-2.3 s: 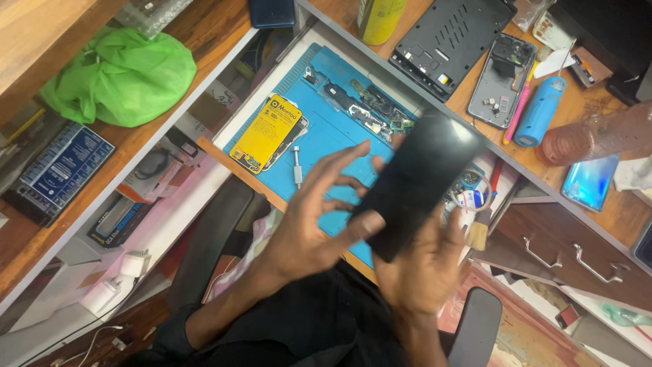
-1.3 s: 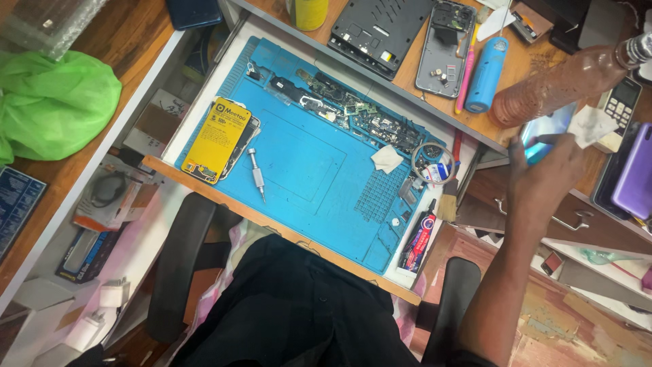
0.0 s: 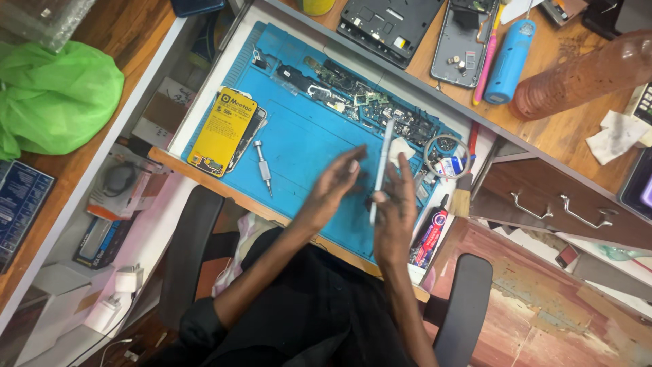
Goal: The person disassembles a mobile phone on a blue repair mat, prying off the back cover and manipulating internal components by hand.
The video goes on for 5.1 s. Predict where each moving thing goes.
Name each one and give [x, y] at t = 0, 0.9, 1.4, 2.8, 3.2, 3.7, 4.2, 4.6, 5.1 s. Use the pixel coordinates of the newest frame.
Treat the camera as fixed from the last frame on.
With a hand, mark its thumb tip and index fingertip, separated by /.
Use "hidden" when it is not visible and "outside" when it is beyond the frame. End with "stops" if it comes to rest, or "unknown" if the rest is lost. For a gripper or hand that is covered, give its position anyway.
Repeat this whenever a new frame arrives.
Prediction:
smartphone body with battery and internals: [382, 169] [343, 165] [322, 167] [364, 183] [366, 188] [365, 182] [358, 188] stops
phone back cover, blue with black lining: [384, 169] [397, 179] [395, 172] [298, 170] stops
left hand: [356, 167]/[363, 146] [341, 167]/[355, 158] [309, 161]/[332, 156] [362, 181]/[362, 161] [365, 193]/[365, 172] [363, 190]/[362, 169] [357, 188]/[357, 173] [354, 187]/[361, 173] [352, 186]/[358, 167]
right hand: [376, 195]/[404, 156] [417, 192]/[415, 170] [415, 181]/[420, 160] [392, 184]/[397, 167] [390, 169]/[396, 156] [386, 163]/[390, 161] [389, 164]/[388, 160] stops

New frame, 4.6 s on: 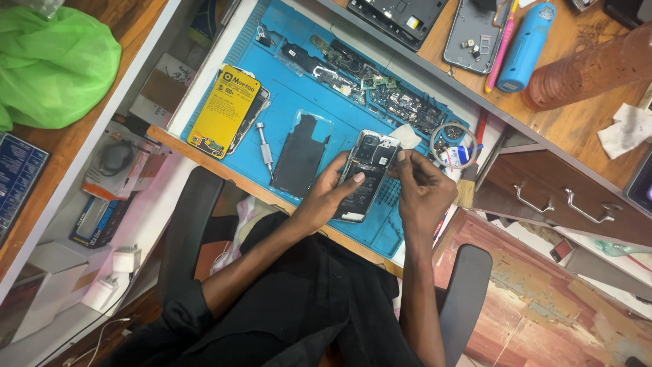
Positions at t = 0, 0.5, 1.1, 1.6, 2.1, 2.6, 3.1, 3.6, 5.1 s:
smartphone body with battery and internals: [365, 175] [365, 175] [367, 174] [361, 177] [362, 176] [361, 173] [358, 172] [355, 173] [366, 190]
left hand: [362, 175]/[369, 160] [360, 173]/[366, 154] [365, 175]/[369, 159] [358, 175]/[364, 154] [356, 173]/[360, 150] [356, 174]/[360, 154] [355, 172]/[359, 153] [346, 171]/[350, 146] [366, 191]/[363, 161]
right hand: [402, 154]/[401, 149] [403, 153]/[401, 147] [398, 153]/[399, 150] [399, 155]/[397, 150] [402, 157]/[404, 152] [382, 162]/[387, 155] [385, 158]/[392, 154] [456, 167]/[456, 162] [388, 161]/[384, 144]

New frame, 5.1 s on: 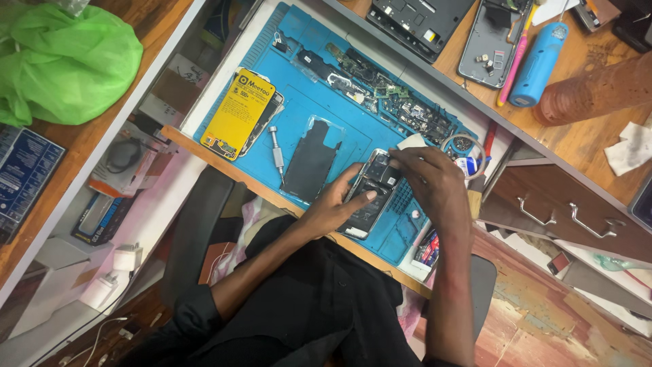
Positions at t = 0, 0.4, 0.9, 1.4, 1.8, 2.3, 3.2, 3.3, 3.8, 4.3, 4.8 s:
right hand: [396, 166]/[394, 149] [395, 159]/[397, 153] [417, 150]/[419, 143] [395, 159]/[395, 151] [393, 162]/[394, 152] [428, 154]/[432, 152] [537, 203]/[539, 206] [521, 196]/[521, 190] [396, 169]/[398, 155] [404, 168]/[404, 158] [403, 163]/[400, 153]

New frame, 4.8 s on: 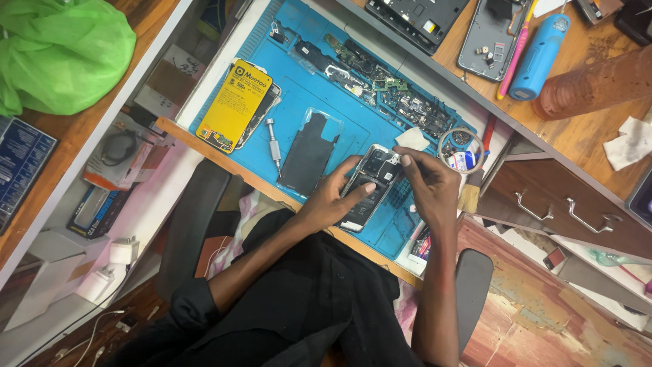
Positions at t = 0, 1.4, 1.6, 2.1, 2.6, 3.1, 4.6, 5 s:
left hand: [372, 186]/[371, 161] [372, 185]/[371, 159] [373, 185]/[371, 160] [372, 185]/[372, 158] [372, 186]/[371, 159] [373, 185]/[370, 158] [372, 177]/[375, 155] [370, 166]/[377, 146]
right hand: [401, 157]/[399, 146] [398, 155]/[397, 146] [402, 155]/[399, 146] [399, 160]/[400, 149] [401, 159]/[397, 151] [400, 158]/[400, 147] [442, 178]/[439, 168] [389, 186]/[384, 166]

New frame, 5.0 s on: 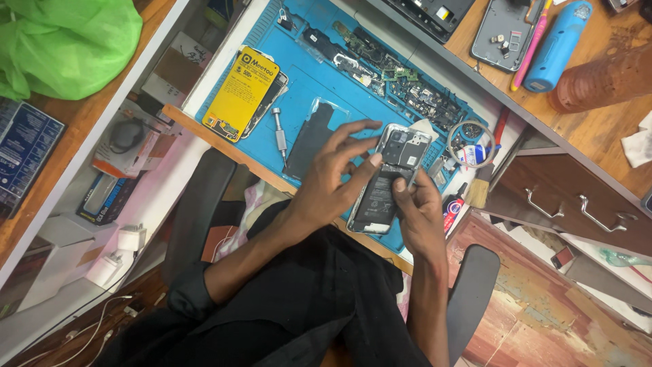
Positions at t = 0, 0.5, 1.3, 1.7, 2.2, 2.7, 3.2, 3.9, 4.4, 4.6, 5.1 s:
smartphone body with battery and internals: [388, 179] [386, 185] [379, 190] [378, 189] [373, 186] [373, 190] [375, 190] [375, 201] [381, 216] stops
left hand: [378, 159]/[386, 139] [372, 163]/[383, 122] [367, 149]/[373, 129] [365, 152]/[372, 132] [358, 150]/[354, 137] [360, 146]/[359, 130] [360, 143]/[363, 135] [352, 161]/[358, 149] [356, 171]/[360, 163] [357, 172]/[359, 162] [366, 165]/[371, 156]
right hand: [397, 180]/[391, 159] [390, 187]/[388, 166] [381, 191]/[380, 172] [380, 191]/[382, 171] [370, 191]/[374, 173] [377, 192]/[379, 170] [380, 192]/[380, 171] [377, 203]/[377, 181] [383, 213]/[380, 192] stops

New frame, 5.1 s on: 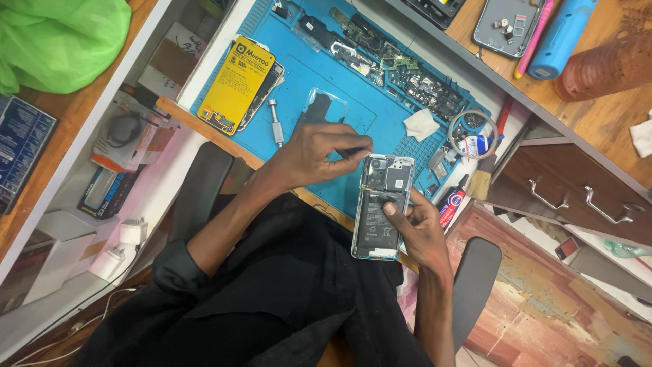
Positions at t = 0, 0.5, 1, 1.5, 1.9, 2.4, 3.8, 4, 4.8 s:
smartphone body with battery and internals: [382, 207] [382, 209] [384, 208] [379, 177] [381, 195] [381, 202] stops
left hand: [364, 157]/[369, 147] [344, 160]/[363, 151] [367, 150]/[373, 139] [436, 249]/[467, 237] [387, 146]/[389, 131] [374, 161]/[372, 155] [370, 162]/[374, 153] stops
right hand: [386, 205]/[383, 185] [383, 208]/[380, 186] [386, 211]/[384, 188] [396, 209]/[399, 182] [382, 198]/[381, 178] [382, 205]/[382, 184] stops

